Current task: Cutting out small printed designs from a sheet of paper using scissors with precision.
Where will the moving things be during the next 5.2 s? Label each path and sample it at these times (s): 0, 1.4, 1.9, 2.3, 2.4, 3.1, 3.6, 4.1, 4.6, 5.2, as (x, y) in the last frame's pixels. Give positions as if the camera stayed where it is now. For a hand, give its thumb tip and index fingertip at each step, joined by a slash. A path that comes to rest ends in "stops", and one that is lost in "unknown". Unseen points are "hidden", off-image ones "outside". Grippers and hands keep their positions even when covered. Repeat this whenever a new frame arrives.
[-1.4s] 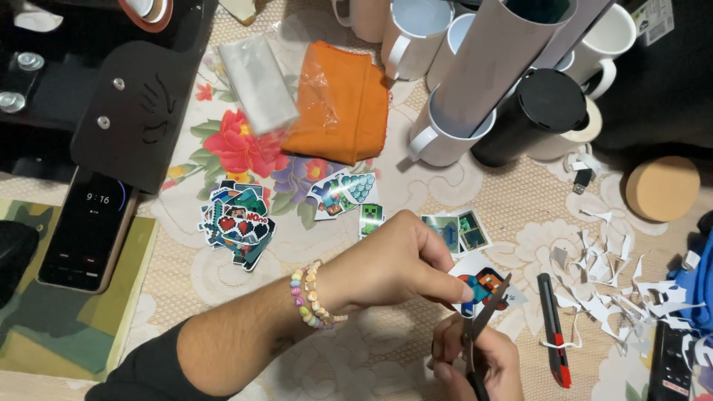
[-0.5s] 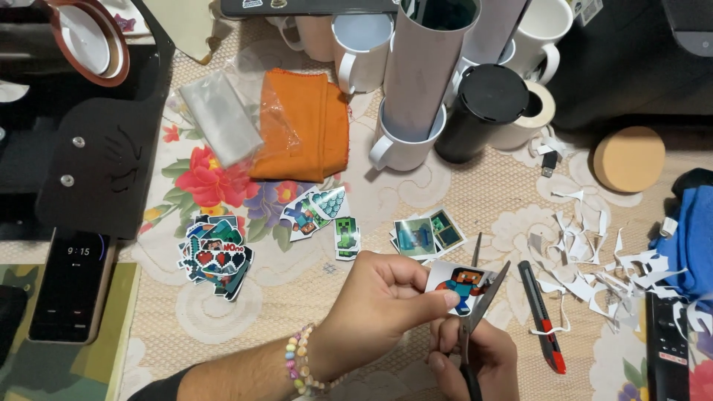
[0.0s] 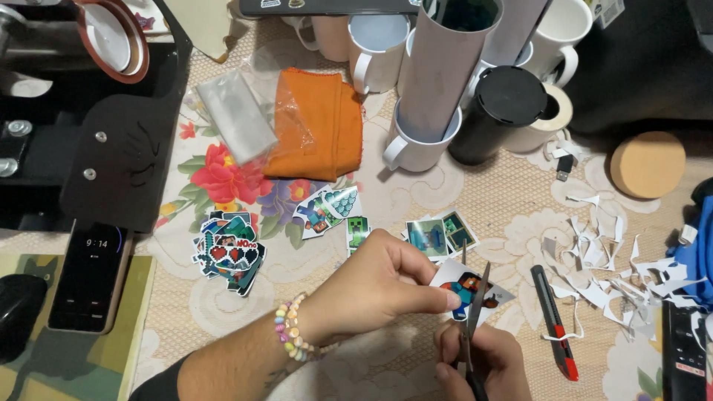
black-handled scissors: (466, 338) (459, 342) (459, 341) (464, 340) (469, 340) (482, 327) (484, 326) (486, 332) (482, 335) (478, 341)
paper with printed Minecraft Steve design: (468, 291) (459, 303) (460, 304) (465, 303) (472, 302) (477, 298) (481, 295) (480, 313) (475, 307) (467, 315)
left hand: (459, 300)/(414, 309) (451, 315)/(426, 322) (452, 316)/(426, 323) (456, 314)/(418, 320) (462, 312)/(436, 324) (482, 310)/(460, 338) (490, 335)/(485, 293) (478, 301)/(490, 276) (468, 287)/(486, 272) (479, 300)/(480, 283)
right hand: (436, 364)/(452, 358) (433, 374)/(450, 365) (436, 375)/(451, 349) (441, 374)/(456, 341) (444, 370)/(455, 348) (444, 346)/(459, 352) (450, 348)/(482, 319) (447, 349)/(459, 358) (444, 352)/(464, 361) (447, 363)/(462, 344)

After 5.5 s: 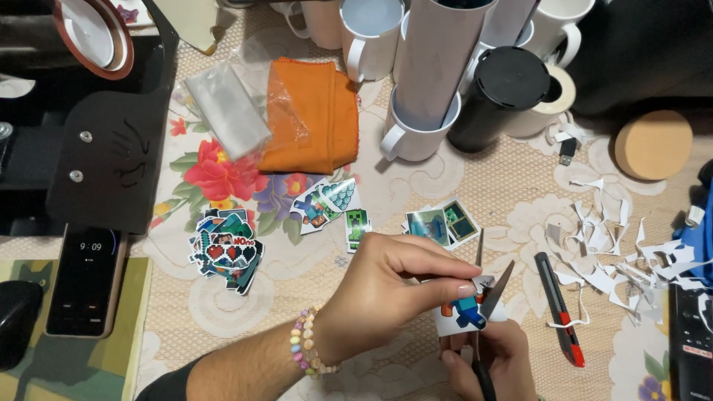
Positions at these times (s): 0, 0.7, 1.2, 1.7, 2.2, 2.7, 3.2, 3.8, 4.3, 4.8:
paper with printed Minecraft Steve design: (465, 306) (464, 301) (467, 308) (472, 310) (483, 314) (483, 313) (476, 310) (463, 314) (469, 317) (471, 317)
left hand: (474, 289)/(478, 274) (470, 284)/(469, 262) (474, 292)/(475, 270) (474, 293)/(472, 272) (480, 305)/(472, 281) (479, 306)/(470, 278) (475, 285)/(482, 284) (474, 288)/(471, 295) (472, 294)/(471, 297) (478, 293)/(477, 293)
right hand: (448, 355)/(467, 329) (444, 356)/(455, 355) (451, 355)/(467, 326) (449, 352)/(475, 324) (460, 347)/(479, 326) (459, 344)/(466, 330) (453, 340)/(462, 322) (449, 350)/(477, 320) (451, 349)/(477, 324) (451, 344)/(471, 325)

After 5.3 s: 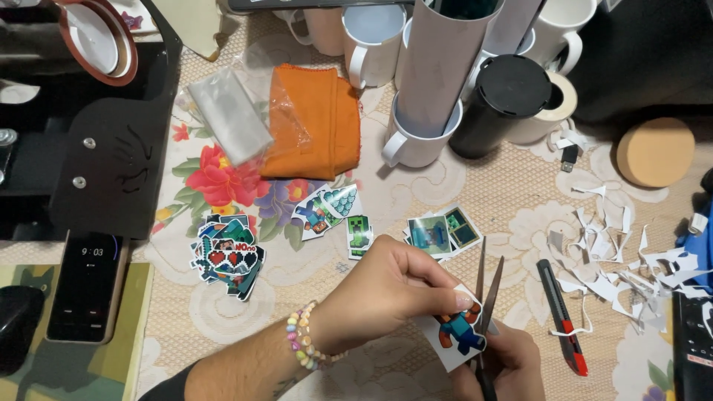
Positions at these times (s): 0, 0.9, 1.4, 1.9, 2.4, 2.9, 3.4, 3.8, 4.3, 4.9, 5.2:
black-handled scissors: (479, 335) (484, 341) (490, 345) (488, 352) (486, 345) (485, 343) (480, 342) (480, 342) (483, 341) (485, 335) (490, 317)
paper with printed Minecraft Steve design: (456, 326) (465, 341) (467, 327) (464, 330) (458, 322) (455, 320) (448, 318) (448, 321) (452, 320) (446, 310) (441, 299)
left hand: (472, 303)/(471, 310) (494, 340)/(480, 330) (490, 317)/(477, 332) (487, 322)/(490, 317) (490, 322)/(480, 333) (486, 319)/(477, 334) (477, 321)/(467, 339) (478, 323)/(468, 332) (480, 322)/(473, 331) (469, 317)/(468, 302) (471, 303)/(470, 294)
right hand: (442, 344)/(477, 329) (459, 349)/(474, 337) (457, 361)/(481, 317) (454, 354)/(454, 349) (456, 368)/(462, 345) (454, 367)/(465, 364) (452, 367)/(464, 345) (454, 369)/(472, 335) (454, 364)/(462, 333) (454, 363)/(472, 360) (456, 349)/(481, 351)

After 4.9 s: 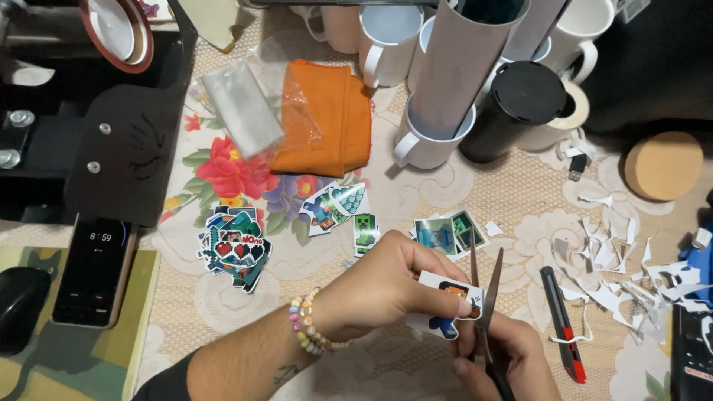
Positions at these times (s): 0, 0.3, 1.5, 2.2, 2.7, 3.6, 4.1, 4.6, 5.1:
black-handled scissors: (482, 332) (489, 314) (506, 335) (501, 332) (496, 327) (499, 338) (495, 338) (495, 335) (494, 332)
paper with printed Minecraft Steve design: (448, 304) (444, 293) (479, 298) (481, 299) (478, 294) (478, 295) (474, 297) (480, 298) (473, 299)
left hand: (470, 311)/(469, 297) (474, 297)/(472, 289) (511, 317)/(486, 368) (513, 314)/(484, 366) (511, 306)/(481, 354) (506, 318)/(486, 351) (494, 319)/(429, 332) (493, 295)/(430, 322) (490, 303)/(433, 323)
right hand: (451, 358)/(468, 356) (455, 343)/(479, 347) (463, 364)/(480, 368) (460, 360)/(477, 362) (456, 354)/(474, 352) (466, 368)/(484, 367) (464, 376)/(486, 375) (466, 375)/(487, 373) (463, 373)/(482, 367)

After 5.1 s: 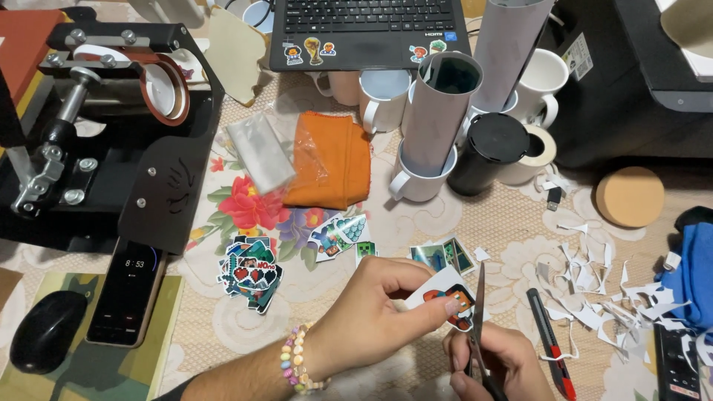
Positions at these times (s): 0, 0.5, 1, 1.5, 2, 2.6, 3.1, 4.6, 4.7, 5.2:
black-handled scissors: (474, 338) (476, 337) (482, 330) (486, 328) (483, 330) (474, 342) (487, 323) (484, 336) (483, 339) (477, 342)
paper with printed Minecraft Steve design: (444, 299) (445, 305) (454, 324) (460, 327) (455, 317) (440, 314) (458, 285) (465, 286) (464, 287) (473, 292)
left hand: (458, 302)/(412, 320) (456, 304)/(413, 323) (469, 327)/(470, 323) (473, 333)/(477, 325) (464, 320)/(468, 314) (448, 325)/(387, 312) (476, 309)/(462, 334) (468, 306)/(389, 288) (466, 307)/(420, 310) (465, 314)/(406, 289)
right hand: (447, 374)/(465, 371) (447, 369)/(464, 367) (449, 355)/(441, 320) (456, 348)/(446, 327) (449, 351)/(448, 308) (440, 366)/(461, 374) (449, 337)/(467, 350) (447, 360)/(466, 365) (451, 366)/(467, 369) (447, 376)/(470, 378)

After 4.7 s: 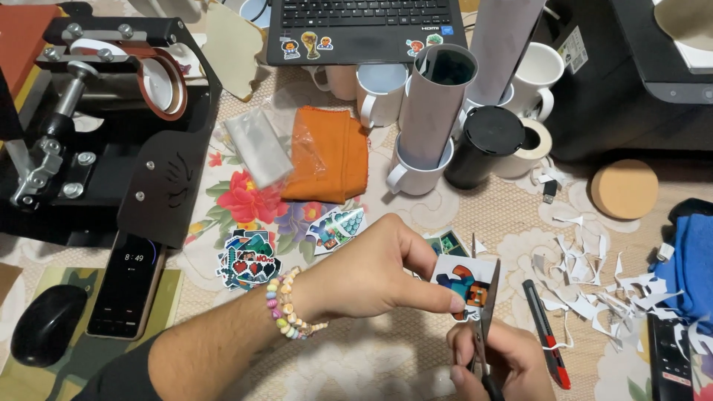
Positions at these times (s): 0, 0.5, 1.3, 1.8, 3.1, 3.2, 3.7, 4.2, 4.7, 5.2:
black-handled scissors: (481, 338) (476, 340) (473, 338) (484, 337) (479, 339) (481, 337) (490, 329) (492, 328) (494, 331) (494, 340)
paper with printed Minecraft Steve design: (462, 286) (471, 291) (474, 294) (473, 298) (457, 301) (457, 300) (464, 308) (470, 312) (470, 313) (462, 307)
left hand: (465, 306)/(418, 309) (463, 313)/(404, 288) (462, 313)/(403, 285) (474, 313)/(429, 320) (474, 298)/(461, 315) (474, 299)/(468, 310) (477, 304)/(463, 329) (477, 307)/(472, 320) (480, 308)/(469, 325) (475, 307)/(469, 311)
right hand: (449, 364)/(465, 367) (446, 374)/(469, 376) (446, 376)/(468, 376) (453, 369)/(471, 370) (449, 369)/(467, 368) (450, 367)/(467, 366) (452, 355)/(465, 365) (456, 347)/(454, 330) (459, 353)/(466, 310) (459, 368)/(477, 378)

